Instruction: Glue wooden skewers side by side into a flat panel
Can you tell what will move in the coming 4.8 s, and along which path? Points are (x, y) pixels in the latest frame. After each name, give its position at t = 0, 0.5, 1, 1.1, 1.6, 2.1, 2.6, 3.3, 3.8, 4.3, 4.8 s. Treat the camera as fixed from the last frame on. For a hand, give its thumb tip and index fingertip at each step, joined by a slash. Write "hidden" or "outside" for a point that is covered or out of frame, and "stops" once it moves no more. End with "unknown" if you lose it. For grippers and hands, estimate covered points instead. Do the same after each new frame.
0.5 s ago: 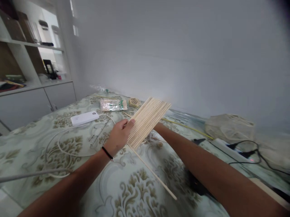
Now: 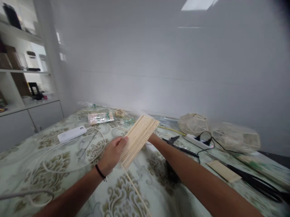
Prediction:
flat wooden skewer panel: (138, 140) (146, 146) (146, 144) (148, 145) (154, 153) (157, 156) (156, 157) (160, 159) (157, 158) (167, 173) (171, 182)
single wooden skewer: hidden hidden (165, 164) (173, 167) (179, 173) (174, 171) (174, 171) (170, 169) (163, 169) (173, 189) (179, 201)
left hand: (127, 136)/(121, 146) (136, 144)/(128, 154) (133, 143)/(128, 154) (135, 145)/(129, 156) (142, 151)/(134, 161) (145, 153)/(136, 163) (143, 153)/(136, 163) (143, 153)/(135, 163) (143, 153)/(134, 162) (146, 161)/(135, 169) (151, 168)/(140, 175)

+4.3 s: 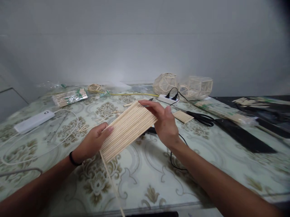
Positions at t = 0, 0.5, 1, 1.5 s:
flat wooden skewer panel: (128, 131) (130, 137) (128, 144) (123, 155)
single wooden skewer: (132, 141) (135, 148) (134, 157) (130, 166)
left hand: (112, 127)/(104, 137) (116, 131)/(108, 140) (119, 138)/(122, 143) (121, 151)/(128, 144)
right hand: (168, 103)/(141, 105) (166, 107)/(142, 111) (162, 112)/(138, 118) (152, 117)/(126, 122)

